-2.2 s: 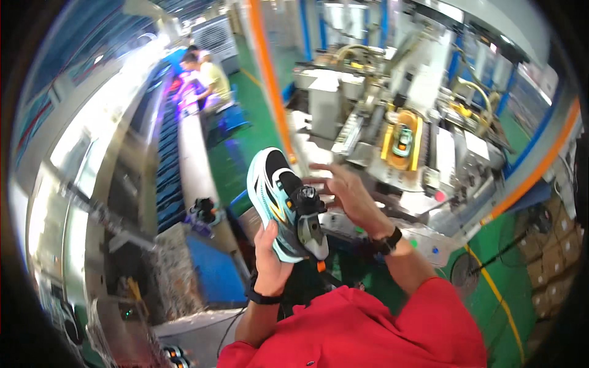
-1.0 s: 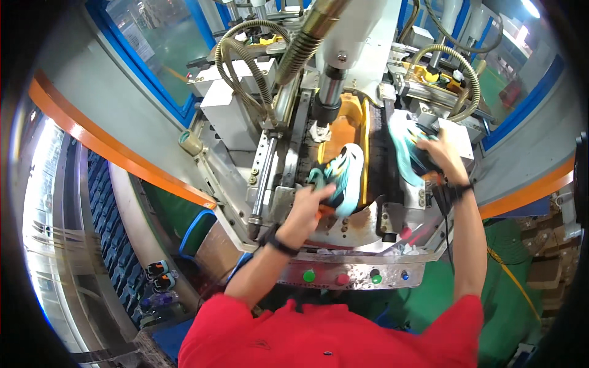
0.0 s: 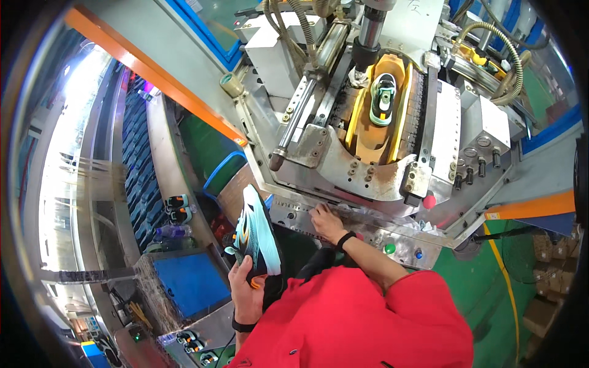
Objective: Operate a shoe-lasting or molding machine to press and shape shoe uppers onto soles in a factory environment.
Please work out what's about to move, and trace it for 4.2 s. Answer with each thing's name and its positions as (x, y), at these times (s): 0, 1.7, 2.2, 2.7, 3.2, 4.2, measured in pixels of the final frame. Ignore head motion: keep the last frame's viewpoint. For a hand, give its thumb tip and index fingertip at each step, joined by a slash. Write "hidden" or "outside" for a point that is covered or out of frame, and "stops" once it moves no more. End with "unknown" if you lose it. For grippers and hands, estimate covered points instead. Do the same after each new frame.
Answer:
black and turquoise sneaker: (255, 239) (250, 339) (210, 356) (202, 349) hidden hidden
black and turquoise sneaker: hidden (113, 350) (113, 350) (106, 338) (100, 345) (361, 202)
left hand: (244, 256)/(248, 252) (252, 339)/(258, 337) (209, 356)/(214, 355) (207, 346)/(209, 352) (221, 332)/(223, 330) (339, 226)/(330, 191)
right hand: (313, 219)/(313, 213) (237, 51)/(231, 34) (105, 345)/(105, 355) (104, 340)/(98, 337) (88, 339)/(82, 333) (364, 222)/(380, 191)

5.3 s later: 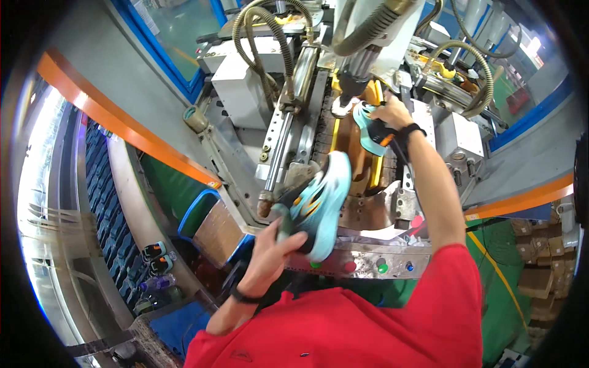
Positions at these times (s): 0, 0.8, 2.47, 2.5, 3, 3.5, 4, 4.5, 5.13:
black and turquoise sneaker: (375, 127) (354, 138) hidden hidden hidden hidden hidden hidden hidden
black and turquoise sneaker: (315, 207) (256, 332) outside stops
left hand: (301, 235)/(299, 218) (265, 333)/(268, 325) outside outside (182, 362)/(171, 363) (181, 362)/(170, 363) outside unknown
right hand: (373, 116)/(384, 109) (302, 247)/(300, 244) (131, 299)/(131, 290) (131, 299)/(133, 290) (143, 318)/(133, 310) (142, 317)/(133, 311) (143, 322)/(132, 317) (147, 327)/(133, 320) (149, 332)/(138, 324)

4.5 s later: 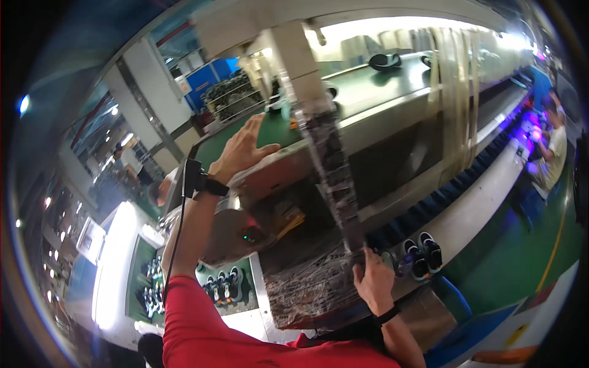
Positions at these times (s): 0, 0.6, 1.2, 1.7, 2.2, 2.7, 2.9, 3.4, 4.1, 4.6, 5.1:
black and turquoise sneaker: (291, 112) (296, 104) (221, 144) (277, 287) (332, 275) (328, 274) (328, 274) outside hidden hidden hidden
left hand: (277, 150)/(265, 117) (304, 120)/(276, 94) (235, 161)/(230, 113) (287, 280)/(280, 244) (317, 302)/(311, 276) (324, 311)/(321, 283) (323, 314)/(320, 285) outside/(338, 355) unknown
right hand: (357, 266)/(368, 247) (351, 271)/(363, 254) (358, 263)/(366, 248) (302, 311)/(328, 280) (349, 296)/(365, 266) (341, 280)/(350, 251) (346, 284)/(351, 252) outside unknown

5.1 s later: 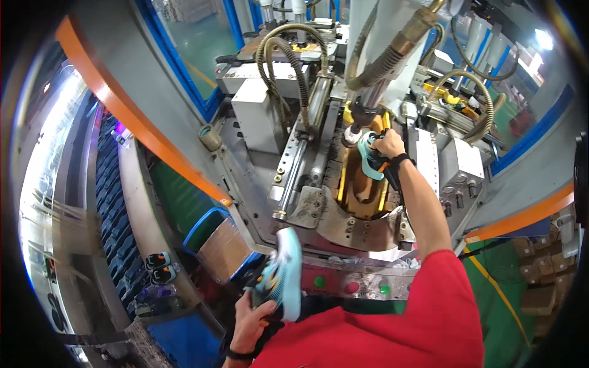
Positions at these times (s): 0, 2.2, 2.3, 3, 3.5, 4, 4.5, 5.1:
black and turquoise sneaker: (375, 155) (383, 204) (383, 204) hidden hidden hidden hidden hidden
black and turquoise sneaker: (278, 276) (271, 361) outside outside outside outside hidden hidden
left hand: (273, 302)/(267, 285) (283, 355)/(276, 348) (285, 366)/(273, 362) outside outside outside outside outside/(172, 347)

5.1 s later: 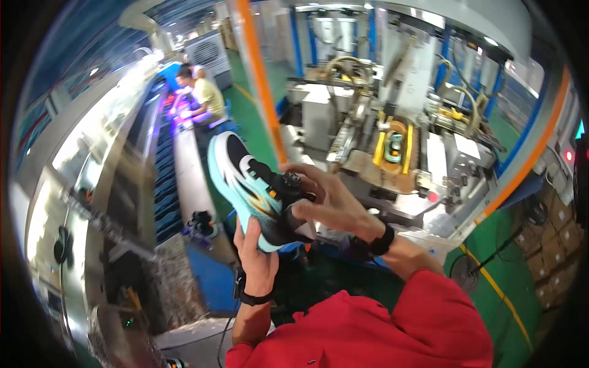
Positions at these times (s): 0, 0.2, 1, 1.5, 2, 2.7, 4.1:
black and turquoise sneaker: (258, 193) (378, 165) (487, 198) (402, 146) (398, 142) (398, 142) hidden
black and turquoise sneaker: (394, 146) (394, 146) (394, 146) (351, 167) (289, 221) (305, 241) (269, 367)
left hand: (258, 219)/(255, 198) (369, 185)/(358, 169) (396, 154)/(389, 152) (345, 183)/(341, 177) (286, 233)/(284, 234) (303, 252)/(300, 252) (270, 366)/outside
right hand: (286, 217)/(281, 172) (384, 182)/(389, 164) (492, 200)/(501, 193) (404, 137)/(411, 138) (383, 151)/(387, 144) (362, 182)/(366, 176) (363, 89)/(361, 82)

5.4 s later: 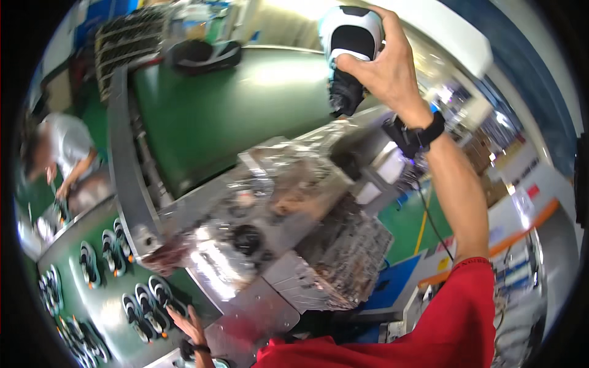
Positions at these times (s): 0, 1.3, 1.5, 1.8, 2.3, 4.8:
black and turquoise sneaker: hidden (457, 355) (450, 350) (447, 352) (449, 331) (228, 336)
black and turquoise sneaker: (350, 57) outside outside outside (441, 353) hidden
left hand: (188, 307)/(167, 306) (451, 362)/(449, 348) (446, 357)/(449, 342) (445, 353)/(443, 350) (439, 334)/(436, 327) (230, 333)/(226, 332)
right hand: (339, 29)/(363, 4) outside unknown

